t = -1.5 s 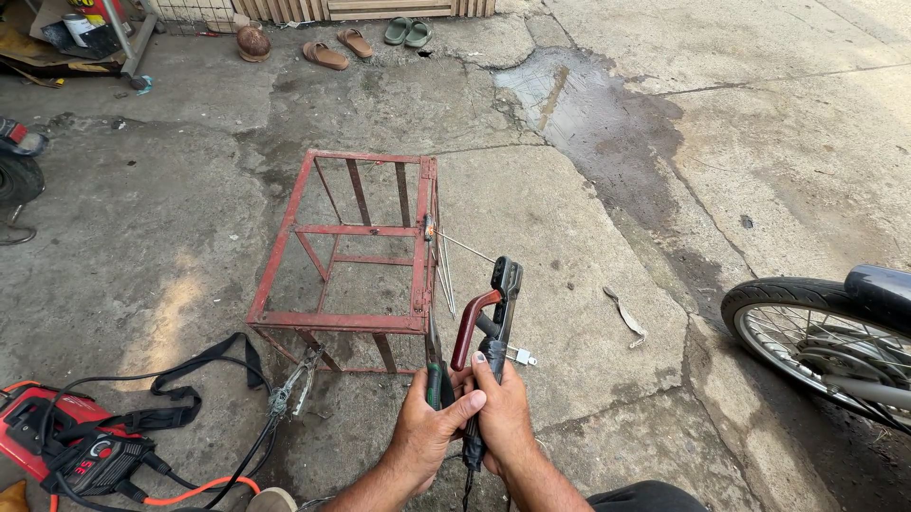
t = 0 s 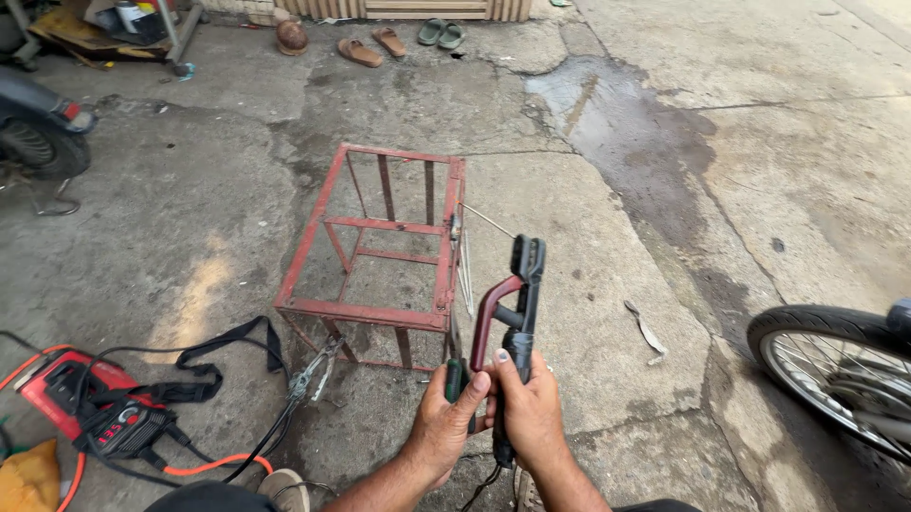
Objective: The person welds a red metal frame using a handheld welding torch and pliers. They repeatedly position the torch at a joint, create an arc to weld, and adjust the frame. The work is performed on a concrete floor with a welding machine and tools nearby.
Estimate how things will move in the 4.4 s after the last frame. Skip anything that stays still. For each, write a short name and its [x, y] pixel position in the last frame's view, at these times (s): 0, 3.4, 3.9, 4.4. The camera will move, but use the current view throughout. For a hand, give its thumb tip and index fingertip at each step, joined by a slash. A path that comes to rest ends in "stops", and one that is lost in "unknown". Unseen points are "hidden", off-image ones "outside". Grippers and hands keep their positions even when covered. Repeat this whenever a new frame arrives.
black and red electrode holder with rod: [518, 330] hidden hidden [602, 253]
green-handled pliers: [454, 363] hidden [190, 415] [358, 284]
left hand: [482, 373]/[480, 371] [190, 422]/[139, 406] [220, 418]/[193, 419] [393, 305]/[391, 319]

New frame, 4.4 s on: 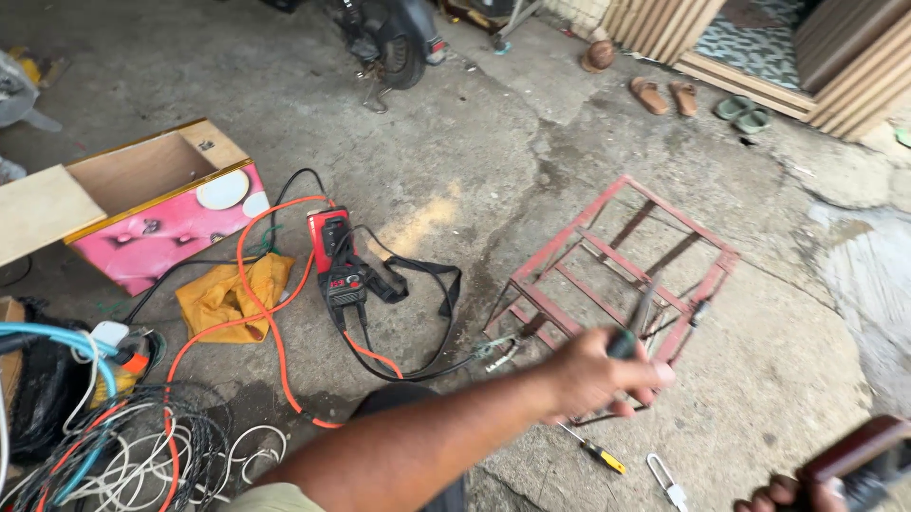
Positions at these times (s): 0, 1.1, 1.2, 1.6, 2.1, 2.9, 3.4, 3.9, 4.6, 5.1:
black and red electrode holder with rod: [868, 466] [734, 475] [734, 475] [733, 476] [732, 474] [735, 475] [733, 476] [729, 472] [733, 480] [762, 496]
green-handled pliers: [629, 330] [655, 462] [653, 464] [654, 467] [655, 466] [650, 471] [650, 472] [648, 470] [647, 474] [662, 482]
left hand: [662, 375]/[637, 380] outside/[661, 490] outside/[660, 489] outside/[662, 492] outside/[663, 492] outside/[664, 494] outside/[666, 498] outside/[668, 496] outside/[667, 499] outside/[677, 506]
right hand: [817, 482]/[797, 487] [703, 477]/[685, 482] [703, 476]/[684, 482] [705, 478]/[684, 483] [703, 476]/[683, 482] [708, 479]/[690, 485] [705, 480]/[691, 490] [700, 478]/[686, 485] [724, 487]/[697, 489] [735, 497]/[707, 500]

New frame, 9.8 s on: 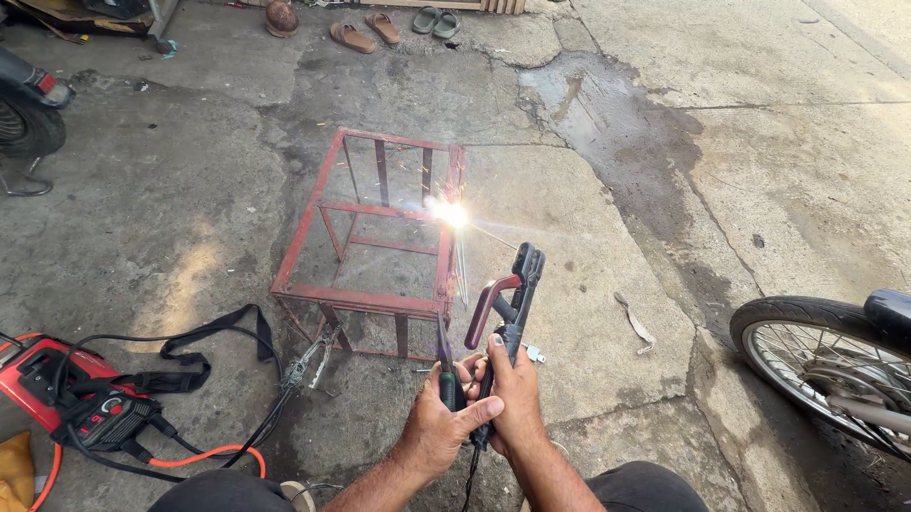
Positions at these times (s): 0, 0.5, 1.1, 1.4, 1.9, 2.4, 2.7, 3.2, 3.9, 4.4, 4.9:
black and red electrode holder with rod: [508, 326] [509, 327] [509, 326] [508, 325] [507, 326] [516, 340] [488, 324] [608, 321] [564, 318] [505, 329] [502, 327]
green-handled pliers: [447, 370] [446, 371] [446, 369] [445, 369] [445, 370] [445, 370] [442, 374] [432, 397] [435, 346] [446, 332] [446, 336]
left hand: [499, 401]/[471, 383] [498, 401]/[471, 379] [495, 400]/[471, 380] [495, 400]/[470, 379] [495, 400]/[469, 379] [492, 404]/[472, 377] [467, 388]/[470, 386] [446, 391]/[463, 397] [465, 353]/[461, 356] [496, 363]/[468, 345] [497, 366]/[472, 345]
right hand: [494, 340]/[489, 352] [496, 339]/[489, 352] [494, 338]/[489, 351] [494, 338]/[488, 352] [493, 339]/[488, 352] [520, 335]/[497, 350] [482, 353]/[494, 353] [617, 312]/[581, 313] [571, 312]/[544, 320] [490, 337]/[480, 347] [484, 339]/[472, 346]

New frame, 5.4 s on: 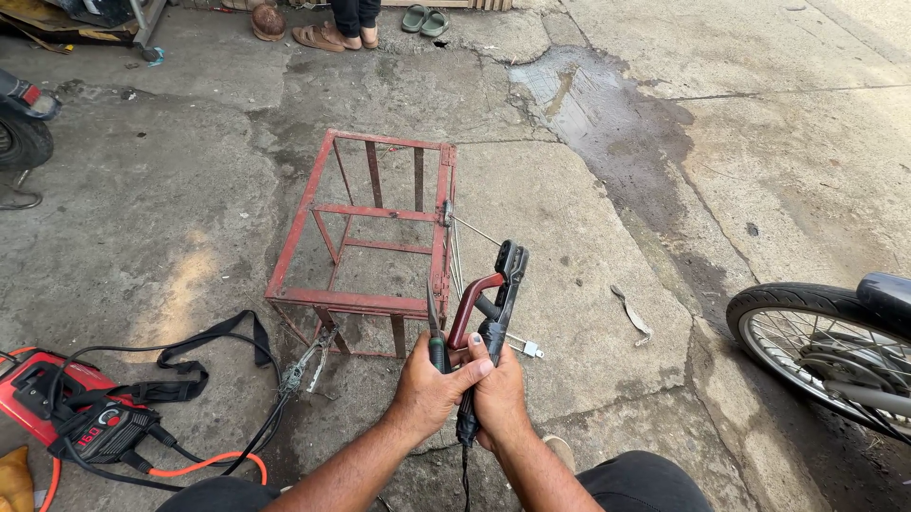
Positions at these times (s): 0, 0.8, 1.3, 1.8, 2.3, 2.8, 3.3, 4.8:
black and red electrode holder with rod: [491, 323] [535, 333] [506, 322] stops
left hand: [488, 362]/[464, 344] [471, 366]/[458, 355] [493, 385]/[466, 366] stops
right hand: [475, 336]/[463, 344] [541, 322]/[519, 335] [494, 334]/[480, 351] stops

